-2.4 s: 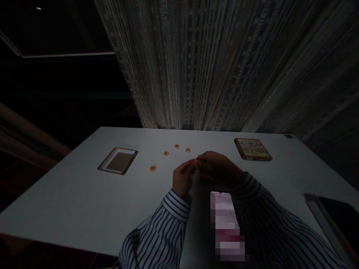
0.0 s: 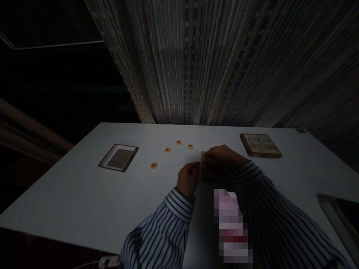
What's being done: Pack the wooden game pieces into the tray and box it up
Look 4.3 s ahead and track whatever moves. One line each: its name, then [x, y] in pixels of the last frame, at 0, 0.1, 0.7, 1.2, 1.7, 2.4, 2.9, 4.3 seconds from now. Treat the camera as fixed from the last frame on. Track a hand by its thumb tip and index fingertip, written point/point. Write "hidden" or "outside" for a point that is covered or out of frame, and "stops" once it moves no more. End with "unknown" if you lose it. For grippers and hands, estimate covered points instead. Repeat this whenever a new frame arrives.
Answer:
left hand: [198, 166]/[201, 163] [198, 166]/[201, 164] [198, 166]/[201, 164] [198, 166]/[201, 163] [198, 166]/[201, 163] [208, 179]/[206, 166] stops
right hand: [205, 159]/[208, 161] [205, 159]/[209, 161] [206, 160]/[206, 162] [207, 161]/[207, 162] [208, 160]/[208, 160] [233, 163]/[230, 158] [234, 169]/[228, 164] [234, 172]/[227, 164]

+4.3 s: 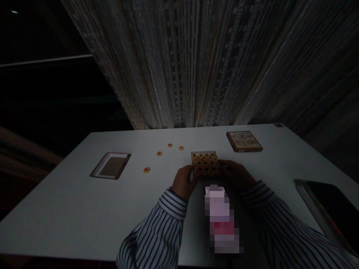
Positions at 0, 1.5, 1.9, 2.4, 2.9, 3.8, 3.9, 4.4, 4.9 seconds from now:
left hand: [196, 177]/[196, 166] [196, 177]/[195, 167] [194, 172]/[193, 166] [186, 168]/[186, 167] [171, 173]/[171, 173] [142, 171]/[141, 169] [144, 172]/[142, 167] stops
right hand: [221, 168]/[215, 162] [221, 167]/[215, 162] [222, 166]/[218, 160] [224, 160]/[222, 159] [213, 162]/[212, 162] [165, 173]/[165, 173] [162, 174]/[162, 172] [158, 175]/[157, 173] [159, 175]/[158, 172]

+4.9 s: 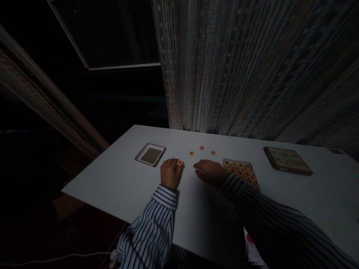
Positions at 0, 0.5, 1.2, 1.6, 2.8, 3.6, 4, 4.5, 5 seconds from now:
round wooden game piece: [180, 163] [190, 164] [220, 166] [232, 167] [230, 163] [230, 159] [230, 159] [229, 161] [228, 161]
left hand: [182, 165]/[179, 161] [193, 168]/[190, 163] [226, 171]/[222, 165] [237, 172]/[234, 166] [231, 163]/[230, 162] [224, 162]/[225, 162] [224, 167]/[226, 166] stops
right hand: [197, 172]/[194, 169] [210, 168]/[206, 165] [235, 167]/[229, 166] [242, 166]/[237, 168] [236, 165]/[231, 164] [233, 160]/[229, 159] [234, 160]/[230, 158] [231, 161]/[229, 161] [230, 160]/[230, 163]

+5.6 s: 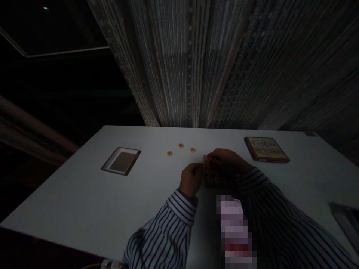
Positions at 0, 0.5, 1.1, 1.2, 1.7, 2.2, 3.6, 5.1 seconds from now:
left hand: [201, 167]/[204, 165] [201, 167]/[203, 165] [201, 167]/[204, 165] [201, 167]/[204, 165] [201, 167]/[204, 165] [201, 167]/[204, 166] [202, 167]/[204, 166] [212, 185]/[207, 166]
right hand: [208, 158]/[208, 159] [208, 159]/[207, 160] [209, 159]/[207, 159] [208, 159]/[207, 159] [210, 159]/[209, 158] [210, 165]/[211, 165] [209, 159]/[208, 159] [241, 176]/[236, 169]

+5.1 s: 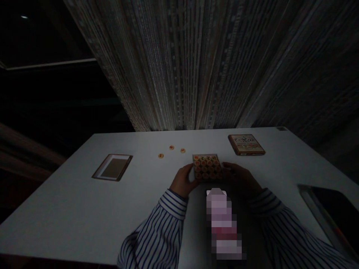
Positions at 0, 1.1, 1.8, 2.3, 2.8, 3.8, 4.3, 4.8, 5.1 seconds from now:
round wooden game piece: [183, 151] [183, 151] [183, 151] [183, 151] [183, 151] [183, 151] [189, 142] [201, 141] [208, 143]
left hand: [200, 181]/[195, 164] [197, 181]/[197, 165] [197, 181]/[196, 165] [194, 172]/[192, 163] [184, 150]/[186, 150] [184, 151]/[183, 151] [190, 145]/[188, 140] [203, 145]/[201, 138] [209, 147]/[208, 140]
right hand: [224, 170]/[221, 164] [223, 172]/[216, 166] [223, 172]/[216, 166] [224, 169]/[220, 165] [219, 151]/[214, 152] [208, 149]/[205, 148] [209, 148]/[206, 148] [212, 141]/[208, 143] [213, 141]/[209, 143]

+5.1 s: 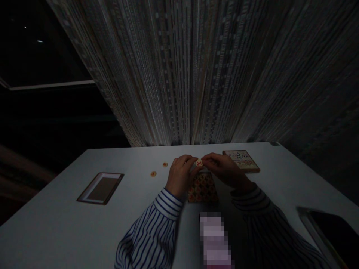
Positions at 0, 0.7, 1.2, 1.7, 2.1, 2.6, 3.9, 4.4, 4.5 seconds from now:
round wooden game piece: [199, 163] [199, 164] [196, 164] [194, 164] [195, 165] [196, 171] hidden hidden hidden
left hand: [200, 168]/[199, 160] [197, 163]/[200, 164] [195, 164]/[196, 163] [192, 162]/[193, 162] [190, 163]/[192, 163] [185, 169]/[185, 167] [185, 172]/[185, 169] stops
right hand: [203, 162]/[201, 163] [202, 164]/[199, 164] [199, 165]/[195, 165] [195, 169]/[193, 163] [196, 170]/[193, 165] [198, 174]/[195, 171] [197, 176]/[196, 175] stops

